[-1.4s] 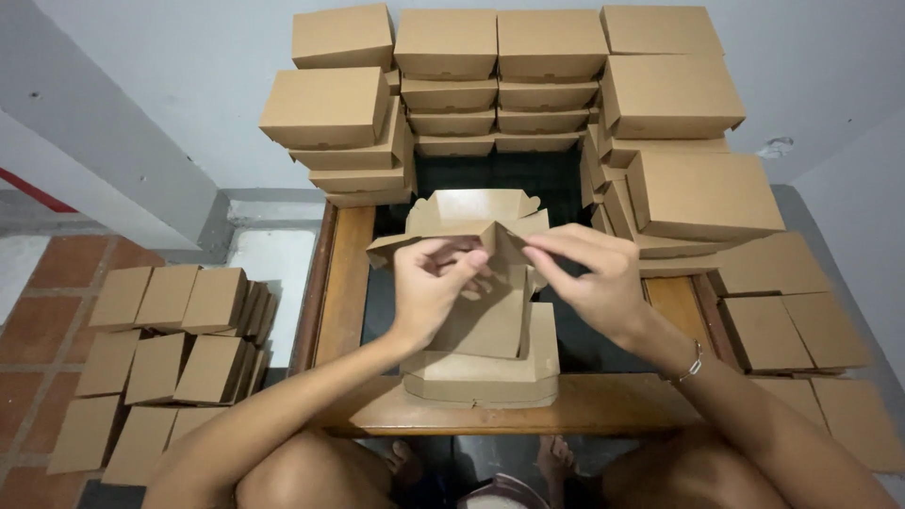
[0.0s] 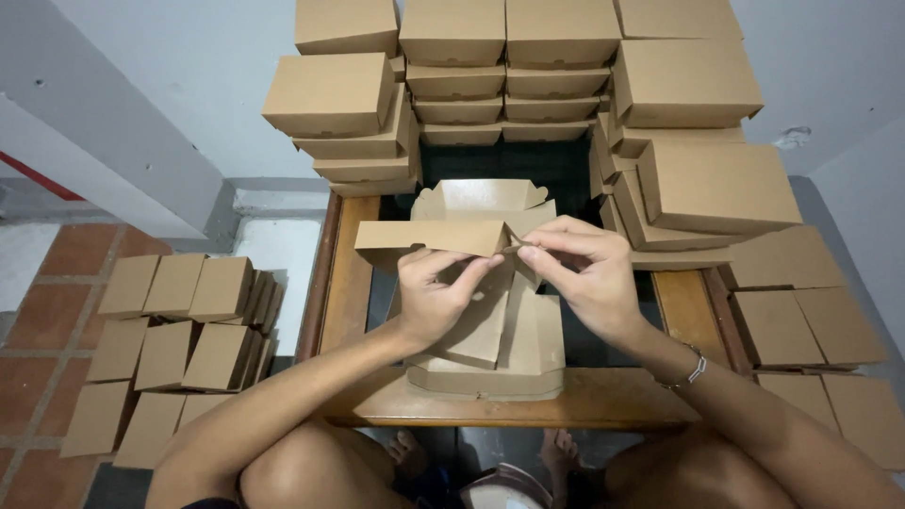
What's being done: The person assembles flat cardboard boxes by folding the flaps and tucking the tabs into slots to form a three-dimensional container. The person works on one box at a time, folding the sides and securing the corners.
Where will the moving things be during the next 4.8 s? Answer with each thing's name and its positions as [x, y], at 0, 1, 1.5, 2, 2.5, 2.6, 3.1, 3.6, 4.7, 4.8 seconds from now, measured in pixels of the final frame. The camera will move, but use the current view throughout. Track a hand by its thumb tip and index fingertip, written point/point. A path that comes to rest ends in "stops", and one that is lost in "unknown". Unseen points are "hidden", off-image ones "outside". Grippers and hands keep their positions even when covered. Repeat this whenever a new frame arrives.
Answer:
partly folded brown cardboard box: [460, 280] [475, 268] [476, 269] [479, 273] [477, 269] [473, 266] [478, 259] [429, 229] [465, 245] [466, 245]
left hand: [504, 258]/[499, 255] [562, 333]/[532, 229] [567, 355]/[526, 234] [562, 359]/[532, 239] [558, 330]/[526, 231] [544, 310]/[510, 227] [500, 245]/[493, 246] [492, 277]/[493, 272] [508, 303]/[503, 282] [509, 302]/[504, 280]
right hand: [524, 249]/[515, 241] [548, 224]/[551, 217] [541, 227]/[536, 225] [541, 233]/[531, 231] [528, 239]/[526, 238] [523, 243]/[516, 233] [515, 266]/[502, 257] [501, 273]/[509, 219] [518, 295]/[532, 294] [516, 293]/[518, 273]

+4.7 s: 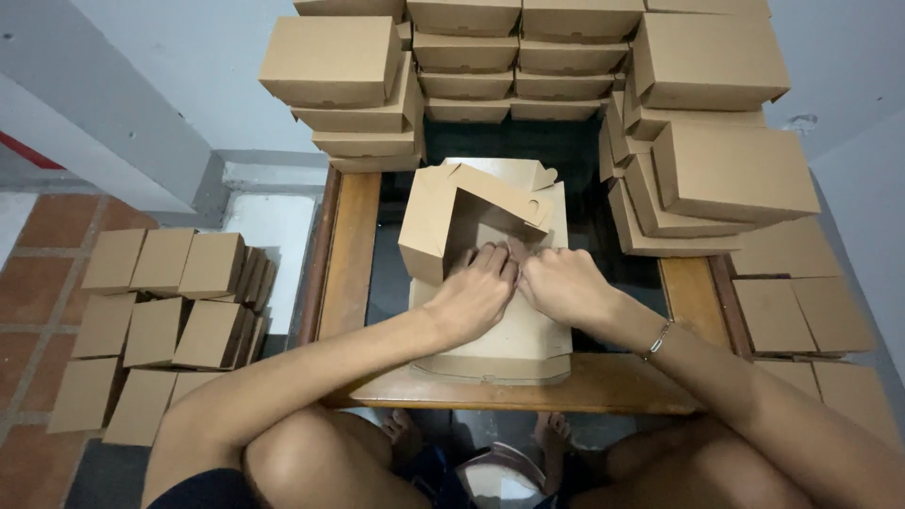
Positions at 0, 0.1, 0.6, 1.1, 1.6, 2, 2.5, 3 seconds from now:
left hand: [514, 286]/[509, 265] [515, 286]/[510, 264] [511, 282]/[509, 261] [518, 289]/[510, 273] [536, 238]/[540, 229] [547, 246]/[543, 230] [544, 248]/[538, 237] [539, 245]/[533, 238]
right hand: [524, 278]/[538, 278] [523, 277]/[524, 256] [525, 270]/[518, 249] [528, 232]/[534, 209] [535, 222]/[532, 213] [544, 217]/[535, 218] [540, 224]/[531, 222] [540, 228]/[531, 223]

